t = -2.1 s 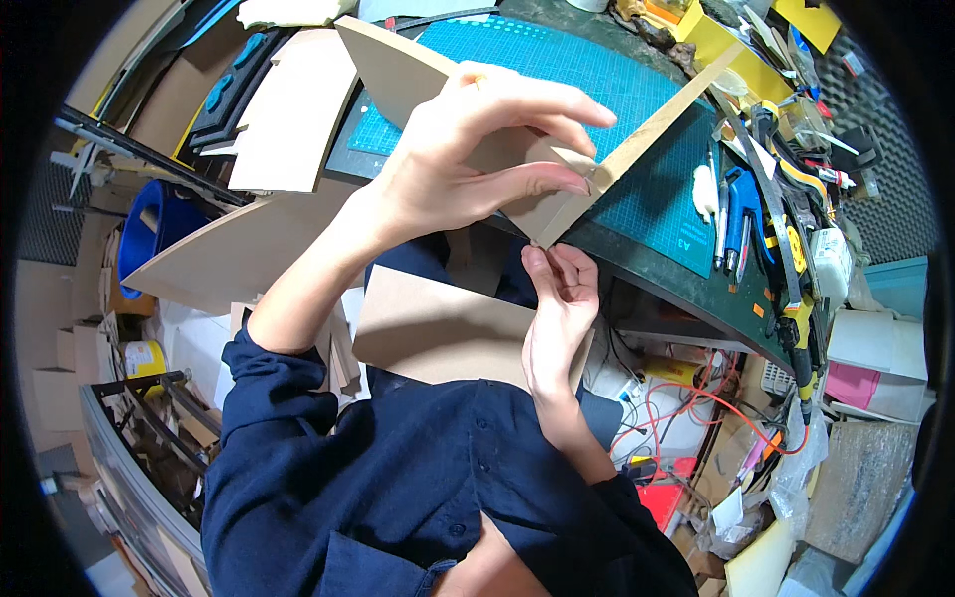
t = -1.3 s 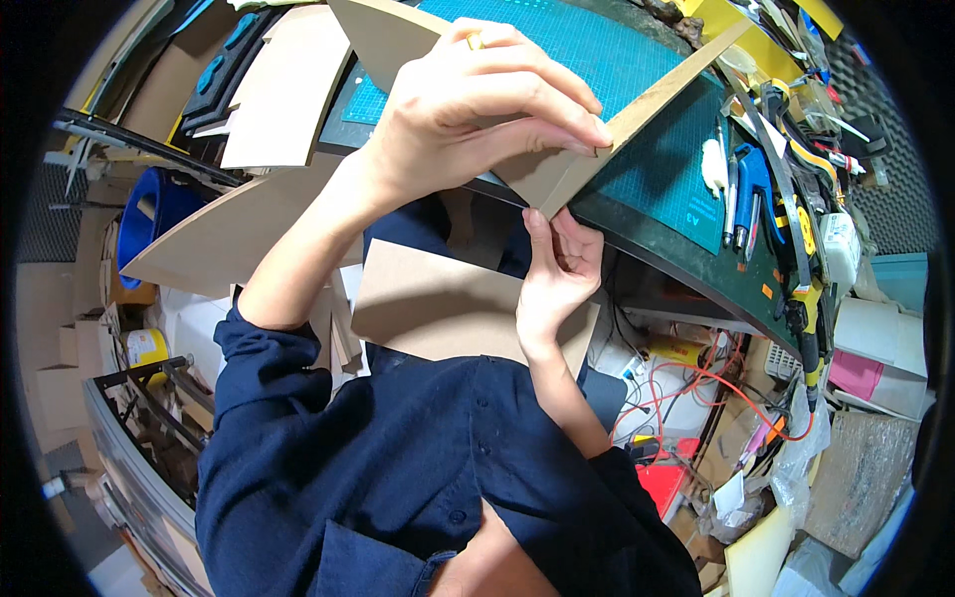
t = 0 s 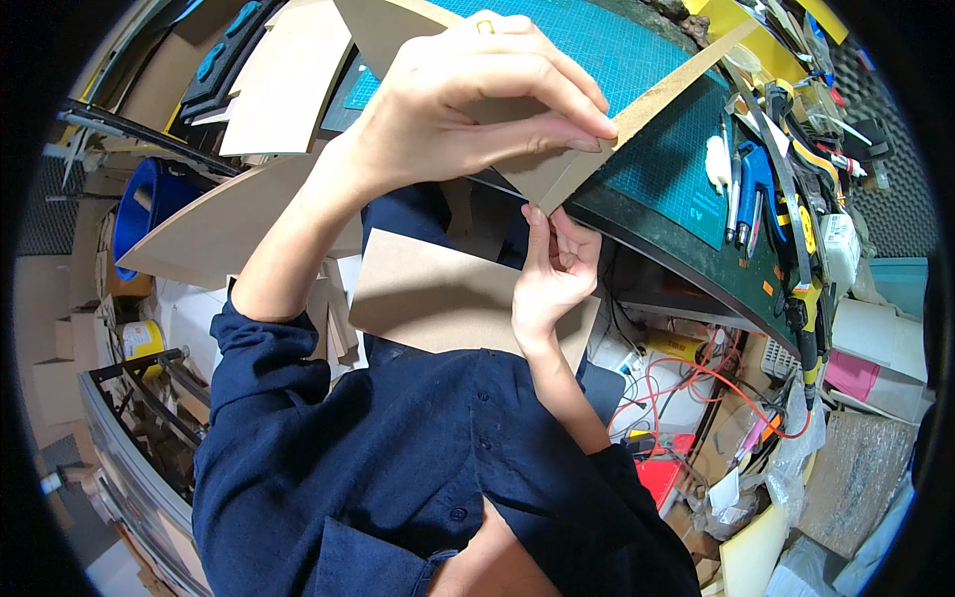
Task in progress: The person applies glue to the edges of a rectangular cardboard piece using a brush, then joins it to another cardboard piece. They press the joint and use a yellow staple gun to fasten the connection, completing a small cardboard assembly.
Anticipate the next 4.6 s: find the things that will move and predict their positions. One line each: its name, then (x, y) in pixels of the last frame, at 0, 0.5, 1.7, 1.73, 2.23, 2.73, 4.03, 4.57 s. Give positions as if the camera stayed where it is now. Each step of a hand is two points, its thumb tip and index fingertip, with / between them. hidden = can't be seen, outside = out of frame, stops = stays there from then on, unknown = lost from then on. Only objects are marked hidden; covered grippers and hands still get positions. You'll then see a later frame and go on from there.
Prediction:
L-shaped assembly of brown boards: (561, 169) (563, 171) (563, 171) (563, 171) (563, 174) (568, 176) (571, 137) (622, 130)
left hand: (582, 148)/(607, 129) (560, 146)/(585, 132) (574, 148)/(597, 134) (573, 148)/(596, 134) (578, 142)/(590, 132) (577, 148)/(604, 140) (534, 138)/(571, 121) (519, 137)/(538, 114)
right hand: (536, 215)/(551, 215) (536, 218)/(549, 215) (534, 213)/(555, 213) (535, 212)/(556, 212) (533, 214)/(550, 215) (534, 216)/(549, 217) (515, 214)/(539, 217) (732, 352)/(723, 344)

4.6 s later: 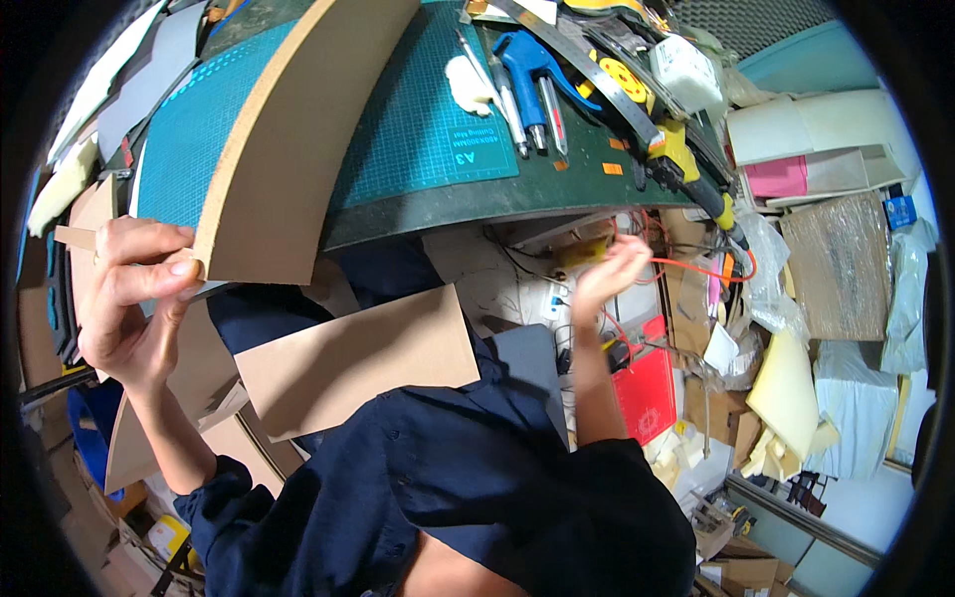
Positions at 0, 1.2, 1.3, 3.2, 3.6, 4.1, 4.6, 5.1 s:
L-shaped assembly of brown boards: (281, 179) (275, 211) (274, 211) (262, 209) (267, 200) (249, 223) stops
left hand: (201, 280)/(187, 262) (208, 372)/(199, 354) (206, 375)/(198, 356) (208, 322)/(189, 303) (211, 304)/(197, 279) (219, 318)/(209, 311) (218, 328)/(208, 312) (210, 331)/(206, 315)
right hand: (627, 243)/(614, 241) (610, 190)/(615, 188) (609, 190)/(615, 188) (609, 234)/(617, 221) (619, 213)/(622, 205) (598, 176)/(602, 176) (595, 177)/(599, 178) (598, 182)/(601, 184)

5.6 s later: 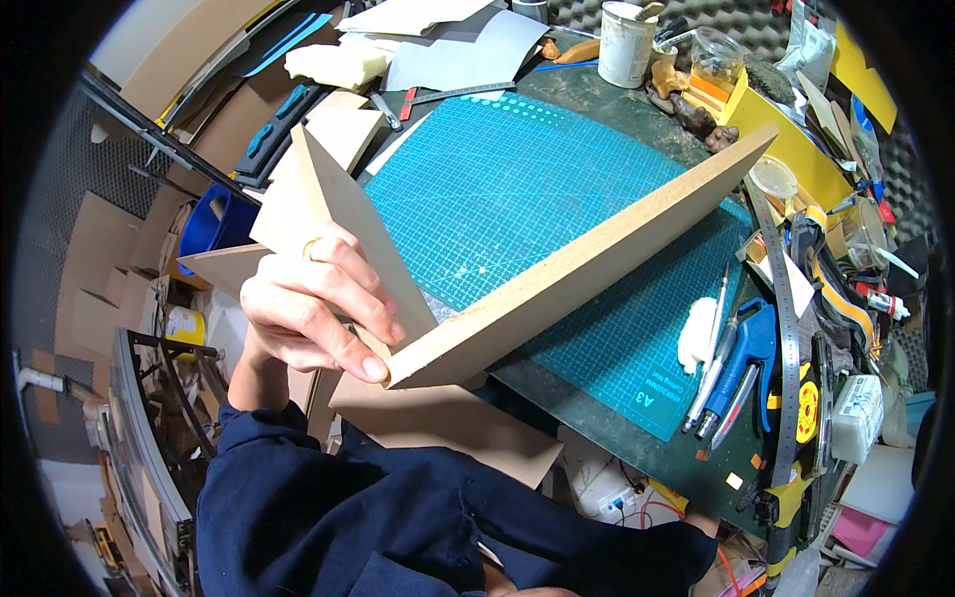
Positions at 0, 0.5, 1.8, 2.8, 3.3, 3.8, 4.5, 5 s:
L-shaped assembly of brown boards: (455, 346) (476, 333) (498, 327) (477, 338) (476, 333) (481, 323) stops
yellow and black staple gun: (783, 506) (783, 506) (783, 506) (789, 493) outside (580, 483) (567, 464) (568, 463)
left hand: (371, 385)/(378, 375) (387, 367)/(396, 349) (413, 337)/(421, 337) (409, 339)/(418, 339) (406, 337)/(419, 338) (397, 330)/(408, 319) (394, 336)/(406, 333) (395, 334)/(406, 331)
right hand: (731, 448)/(730, 452) (712, 514)/(710, 511) (471, 363)/(493, 366) (785, 522)/(819, 486) outside/(730, 590) (519, 479)/(553, 455) (507, 473)/(545, 436) (504, 474)/(542, 436)

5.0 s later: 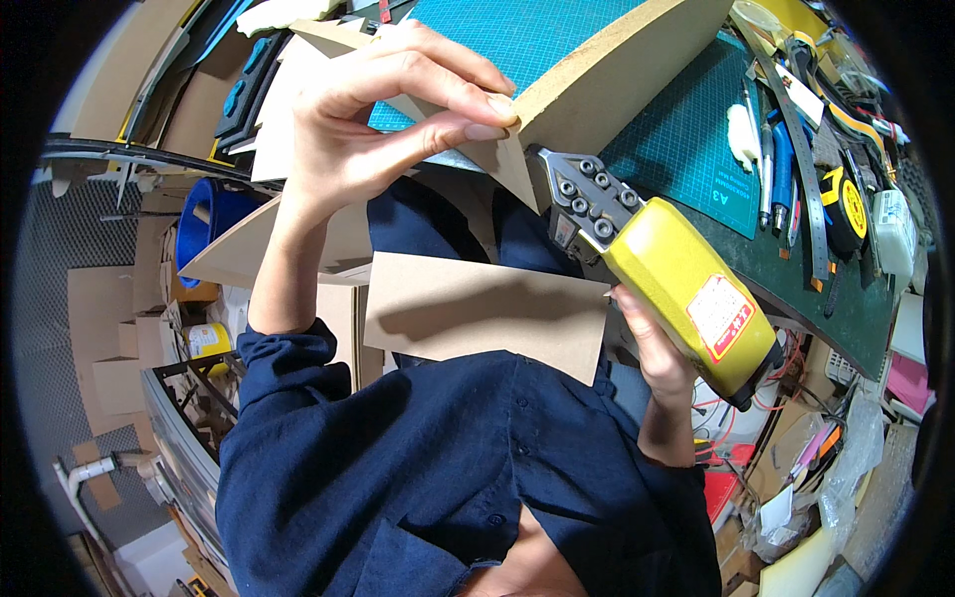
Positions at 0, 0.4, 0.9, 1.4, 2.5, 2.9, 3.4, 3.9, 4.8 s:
L-shaped assembly of brown boards: (552, 119) (548, 124) (527, 137) (551, 130) (537, 131) (531, 131) (529, 129) stops
yellow and black staple gun: (675, 273) (688, 291) (708, 328) (625, 307) (611, 284) stops
left hand: (479, 132)/(499, 112) (482, 133)/(502, 113) (386, 142)/(407, 130) (524, 201)/(544, 194) (521, 209)/(537, 202) (520, 208)/(533, 203) (520, 210)/(533, 203) (520, 209)/(535, 200) (520, 207)/(530, 211)
right hand: (611, 311)/(639, 254) (620, 303)/(647, 257) (676, 318)/(715, 289) (619, 302)/(630, 284) (594, 292)/(605, 278) (594, 291)/(607, 271) stops

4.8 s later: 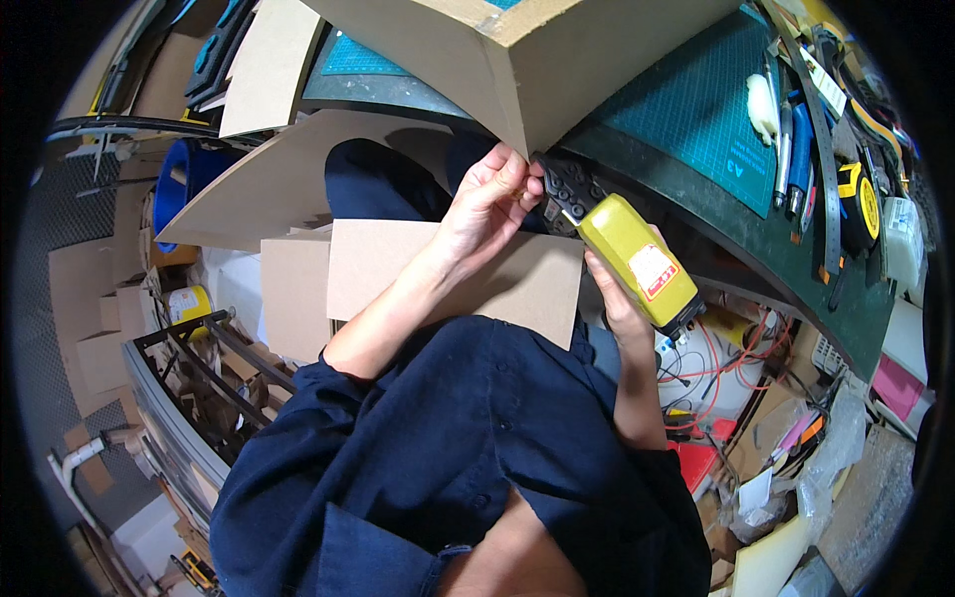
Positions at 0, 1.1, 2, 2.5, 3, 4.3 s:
L-shaped assembly of brown boards: (516, 72) (540, 75) (543, 49) (551, 49) (547, 53) (533, 60)
yellow and black staple gun: (627, 251) (658, 248) (665, 249) (658, 241) (659, 242) (650, 239)
left hand: (510, 158)/(521, 164) (511, 148)/(531, 168) (455, 29)/outside (477, 82)/(484, 44) (467, 70)/(474, 38) (470, 95)/(476, 44)
right hand: (586, 255)/(606, 233) (608, 257)/(624, 232) (598, 257)/(625, 224) (590, 265)/(629, 218) (591, 271)/(633, 217) (587, 252)/(615, 219)

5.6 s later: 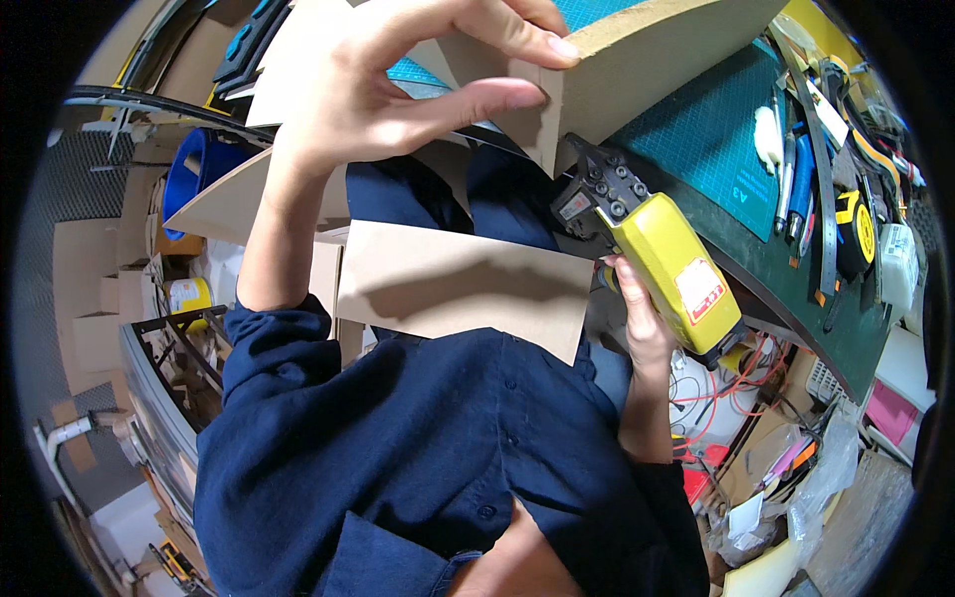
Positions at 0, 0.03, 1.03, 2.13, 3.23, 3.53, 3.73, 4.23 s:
yellow and black staple gun: (666, 258) (663, 259) (655, 264) (650, 263) (644, 264) stops
left hand: (515, 105)/(528, 57) (512, 104)/(525, 56) (515, 94)/(516, 61) (517, 92)/(518, 59) (516, 95)/(518, 60) (506, 87)/(507, 54) (510, 89)/(511, 56) (514, 95)/(515, 54)
right hand: (608, 263)/(632, 238) (606, 263)/(632, 239) (601, 283)/(636, 239) (599, 279)/(634, 237) (596, 281)/(628, 240) (597, 277)/(629, 239) (597, 279)/(629, 238) (593, 272)/(622, 236)

